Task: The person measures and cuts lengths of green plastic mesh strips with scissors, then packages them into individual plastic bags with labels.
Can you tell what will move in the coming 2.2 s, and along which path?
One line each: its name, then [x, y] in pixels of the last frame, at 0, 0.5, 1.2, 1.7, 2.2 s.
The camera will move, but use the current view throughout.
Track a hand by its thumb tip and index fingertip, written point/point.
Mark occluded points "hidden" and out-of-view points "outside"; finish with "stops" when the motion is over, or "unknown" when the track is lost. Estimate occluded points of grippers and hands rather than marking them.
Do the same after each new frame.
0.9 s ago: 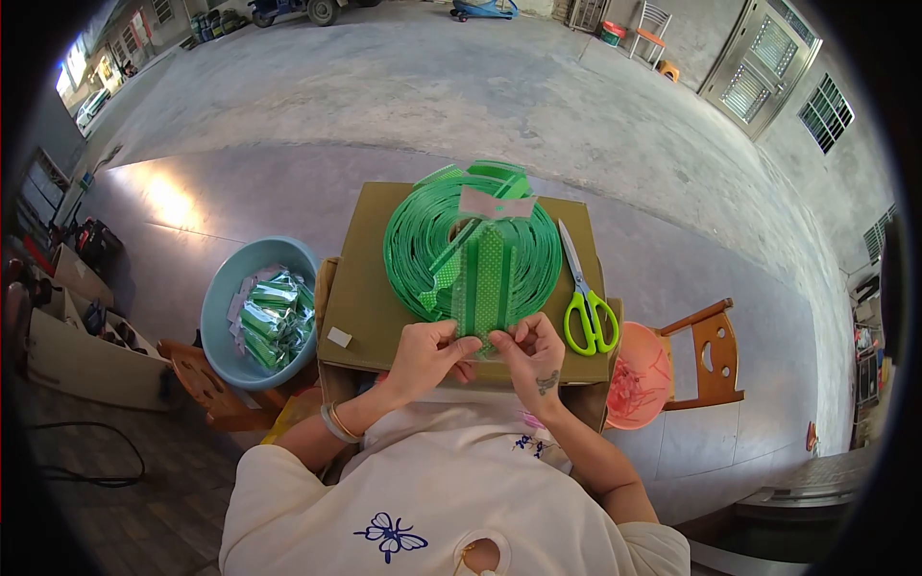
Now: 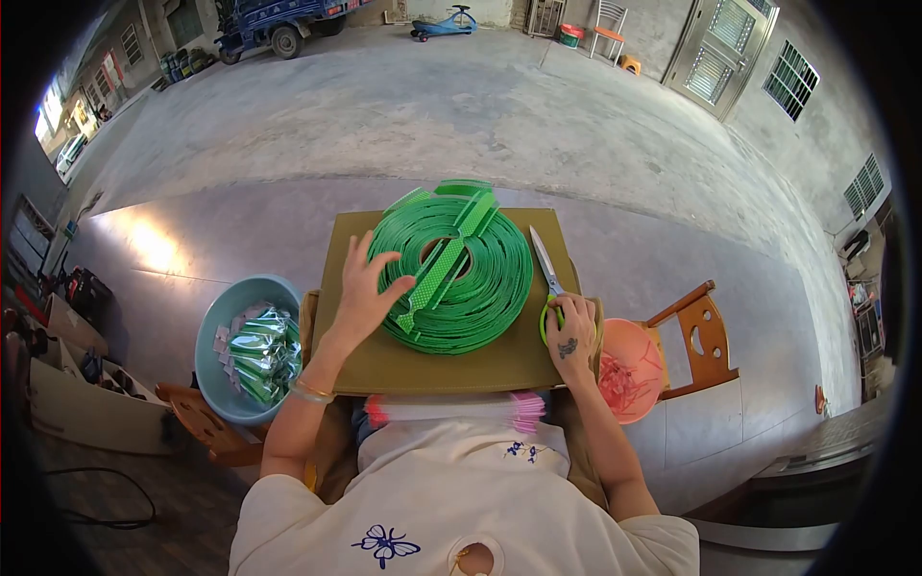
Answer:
left hand: [408, 278]/[392, 262] [319, 200]/[313, 193] [382, 348]/[367, 324] [272, 327]/[271, 316] [390, 355]/[378, 336]

